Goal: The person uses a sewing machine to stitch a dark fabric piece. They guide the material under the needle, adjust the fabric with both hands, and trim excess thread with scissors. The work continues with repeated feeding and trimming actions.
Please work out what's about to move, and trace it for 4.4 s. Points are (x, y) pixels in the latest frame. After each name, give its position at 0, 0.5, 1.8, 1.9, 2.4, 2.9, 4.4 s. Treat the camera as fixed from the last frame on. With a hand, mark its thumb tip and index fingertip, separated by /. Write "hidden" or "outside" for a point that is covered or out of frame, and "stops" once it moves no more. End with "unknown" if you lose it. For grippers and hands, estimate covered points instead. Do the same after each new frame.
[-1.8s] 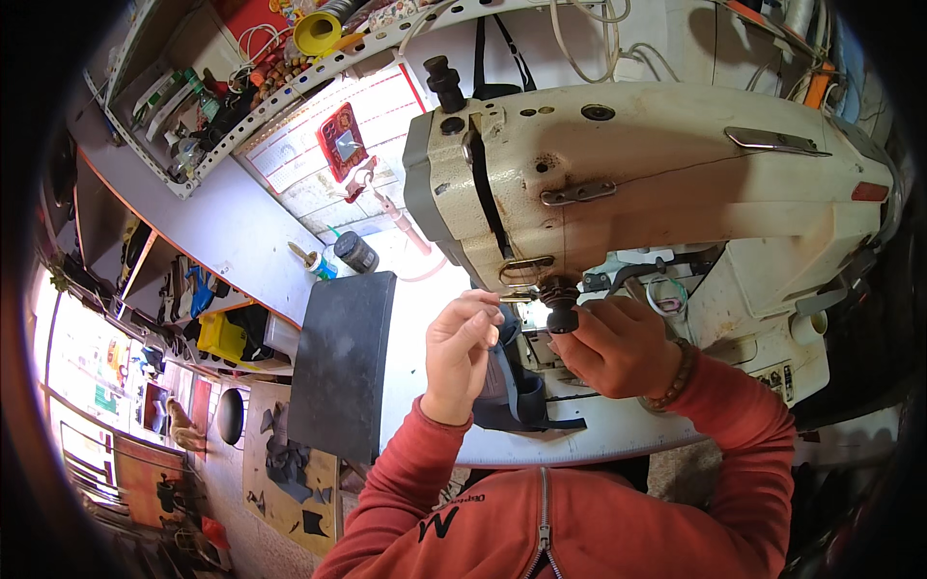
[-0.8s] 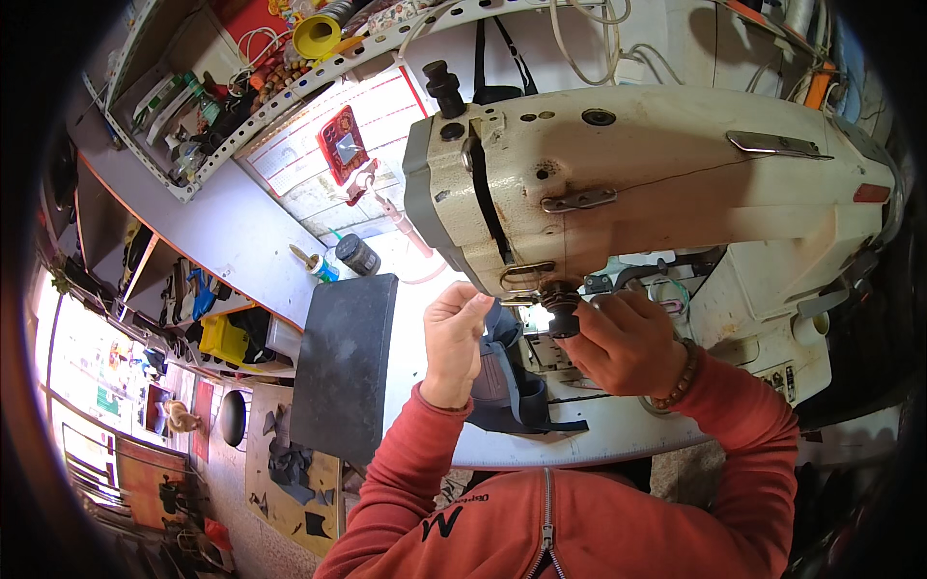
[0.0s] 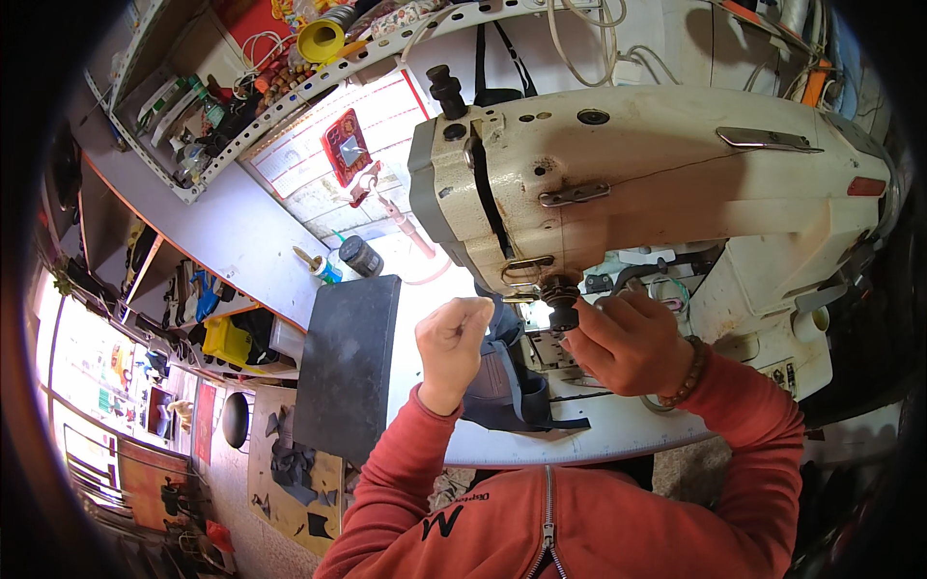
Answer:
pink thread snips: hidden hidden (597, 383) (597, 383) (581, 392) (537, 439) (609, 381)
thin dark sewing thread: (500, 301) (513, 301) (539, 424) (541, 426) (542, 434) (529, 443) hidden
left hand: (486, 307)/(484, 308) (503, 304)/(498, 308) (532, 421)/(528, 403) (539, 417)/(540, 409) (535, 445)/(532, 441) (527, 450)/(530, 448) (518, 453)/(535, 434)
right hand: (575, 332)/(574, 319) (576, 328)/(578, 312) (548, 423)/(540, 424) (540, 439)/(536, 441) (599, 391)/(596, 386) (541, 416)/(539, 448) (544, 445)/(535, 431)

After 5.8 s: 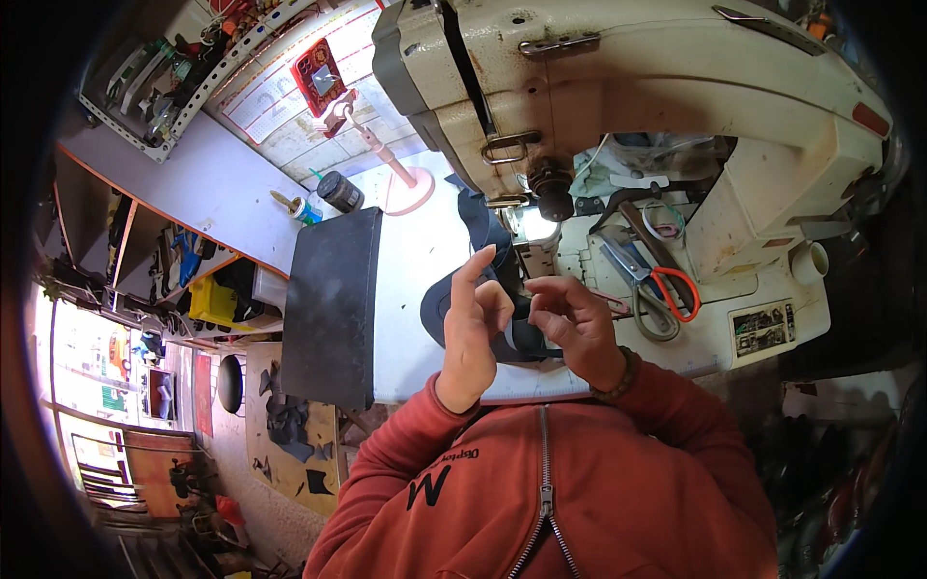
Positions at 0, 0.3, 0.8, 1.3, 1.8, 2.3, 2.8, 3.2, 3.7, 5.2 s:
pink thread snips: (616, 305) (616, 305) (616, 305) (602, 298) (589, 291) (591, 306) (591, 285) stops
thin dark sewing thread: (521, 297) (515, 307) (502, 312) (546, 302) (527, 286) (553, 289) (555, 293) (548, 288) (541, 294) (517, 236)
left hand: (495, 314)/(482, 244) (453, 324)/(487, 239) (483, 315)/(500, 247) (535, 312)/(533, 303) (519, 290)/(517, 291) (543, 292)/(541, 296) (543, 299)/(539, 302) (538, 291)/(539, 290) (534, 304)/(531, 304) (500, 231)/(494, 230)
right hand: (535, 316)/(526, 285) (516, 325)/(508, 293) (509, 314)/(507, 310) (552, 296)/(553, 299) (602, 303)/(598, 297) (581, 306)/(583, 312) (581, 286)/(597, 292) (577, 285)/(577, 254) (529, 281)/(520, 261) (542, 256)/(534, 242)

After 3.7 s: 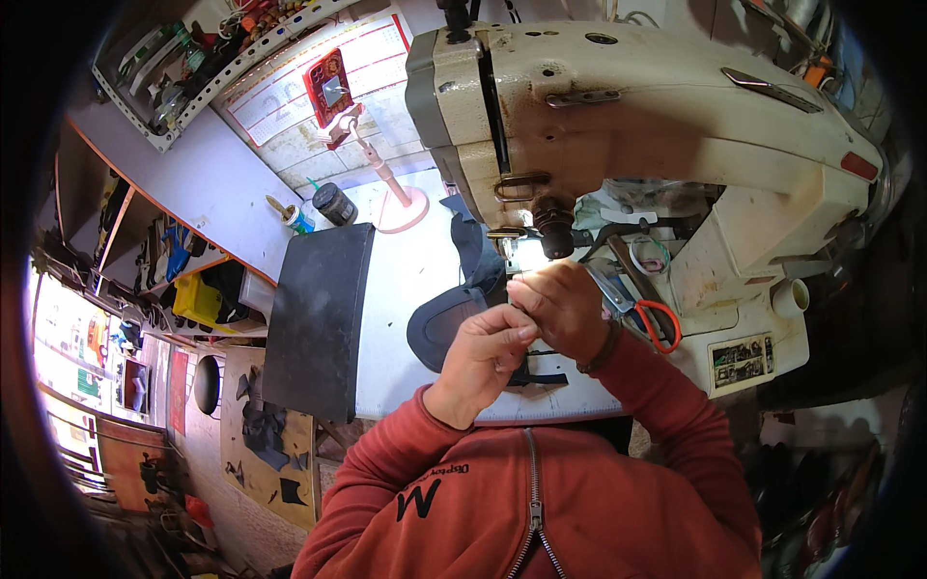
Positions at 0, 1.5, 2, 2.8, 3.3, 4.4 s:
thin dark sewing thread: (530, 321) (511, 265) (509, 248) (505, 244) (505, 248) (538, 330)
left hand: (524, 331)/(521, 331) (495, 259)/(490, 257) (496, 253)/(490, 253) (491, 248)/(480, 246) (487, 250)/(480, 243) (515, 359)/(532, 339)
right hand: (519, 308)/(512, 289) (533, 285)/(527, 271) (563, 249)/(565, 229) (505, 246)/(514, 233) (543, 272)/(550, 270) (528, 341)/(525, 337)

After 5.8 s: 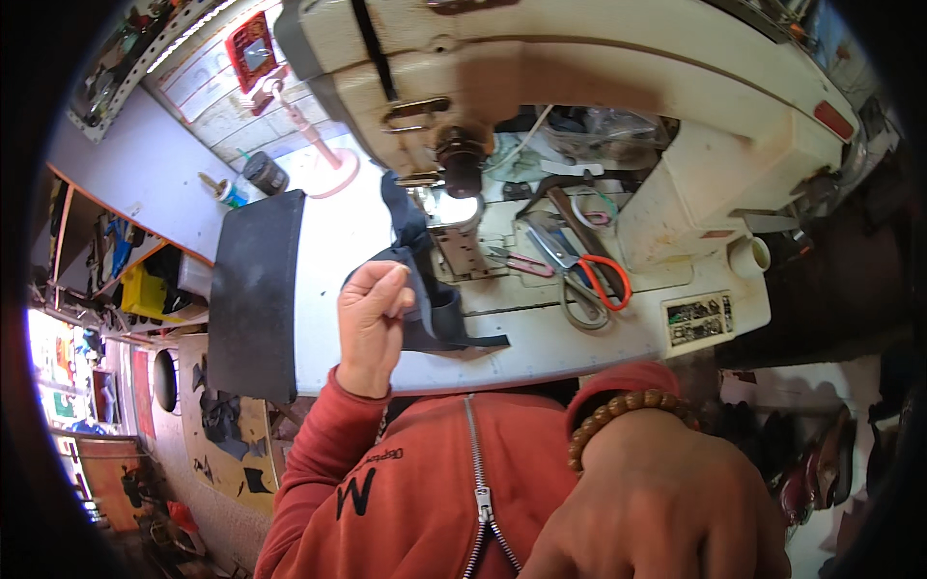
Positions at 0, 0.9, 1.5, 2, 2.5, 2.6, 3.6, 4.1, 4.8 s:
small green needle threader: hidden hidden hidden hidden (668, 321) (667, 322) (521, 291) (457, 298) hidden
thin dark sewing thread: (410, 275) (451, 283) (450, 275) (436, 285) (445, 297) (444, 296) (462, 269) (452, 288) hidden
left hand: (394, 269)/(400, 270) (437, 286)/(438, 285) (438, 278)/(439, 274) (424, 284)/(426, 283) (434, 293)/(437, 293) (432, 293)/(435, 293) (448, 275)/(455, 265) (444, 288)/(444, 294) (432, 283)/(432, 272)
right hand: outside (854, 85)/(855, 78) (855, 125)/(853, 110) (845, 233)/(848, 229) (673, 326)/(671, 319) (672, 327)/(671, 319) (534, 290)/(534, 282) (464, 294)/(467, 289) (459, 211)/(472, 206)

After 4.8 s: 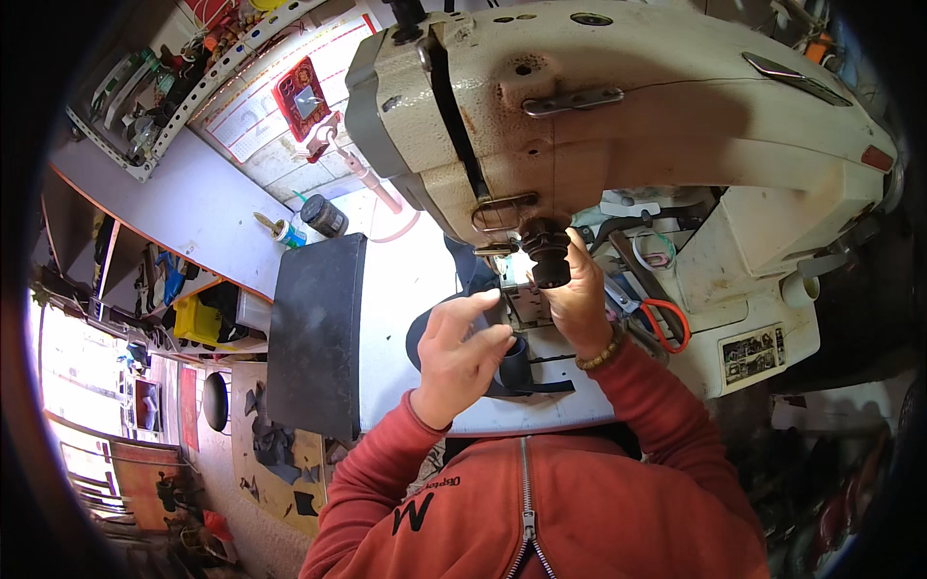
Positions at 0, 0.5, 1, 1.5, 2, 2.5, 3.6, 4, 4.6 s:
small green needle threader: hidden hidden hidden hidden hidden hidden hidden (526, 296) (596, 333)
thin dark sewing thread: hidden hidden (504, 296) (505, 299) (513, 310) (501, 294) (509, 318) (506, 295) (538, 305)
left hand: (504, 339)/(504, 329) (499, 330)/(494, 319) (493, 300)/(487, 299) (493, 306)/(489, 298) (501, 322)/(502, 313) (489, 302)/(488, 297) (500, 329)/(496, 318) (496, 302)/(485, 289) (528, 305)/(528, 282)
right hand: (528, 267)/(540, 262) (524, 267)/(534, 261) (522, 268)/(533, 264) (520, 269)/(527, 264) (516, 264)/(526, 257) (515, 263)/(515, 258) (520, 261)/(530, 257) (539, 298)/(549, 287) (608, 341)/(609, 336)

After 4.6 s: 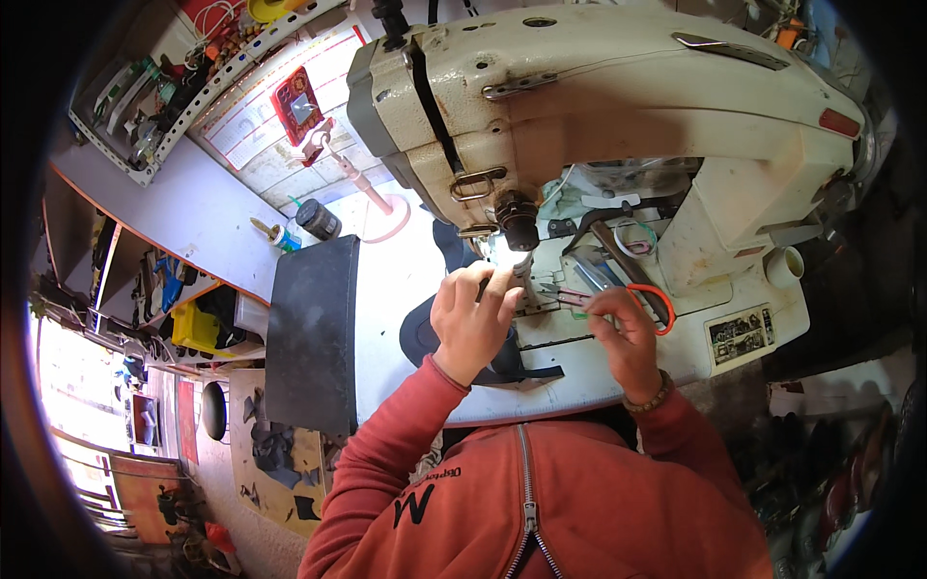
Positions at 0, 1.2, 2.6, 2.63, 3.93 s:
dark fabric shoe upper: (427, 336) (427, 336) (427, 336) (427, 336) (413, 317)
thin dark sewing thread: (521, 287) hidden (512, 386) (512, 387) (522, 375)
left hand: (513, 288)/(510, 265) (508, 395)/(509, 391) (497, 396)/(499, 400) (497, 396)/(499, 400) (436, 361)/(432, 315)
right hand: (591, 321)/(592, 315) (577, 292)/(577, 294) (526, 367)/(538, 377) (522, 373)/(535, 381) (627, 575)/(643, 558)

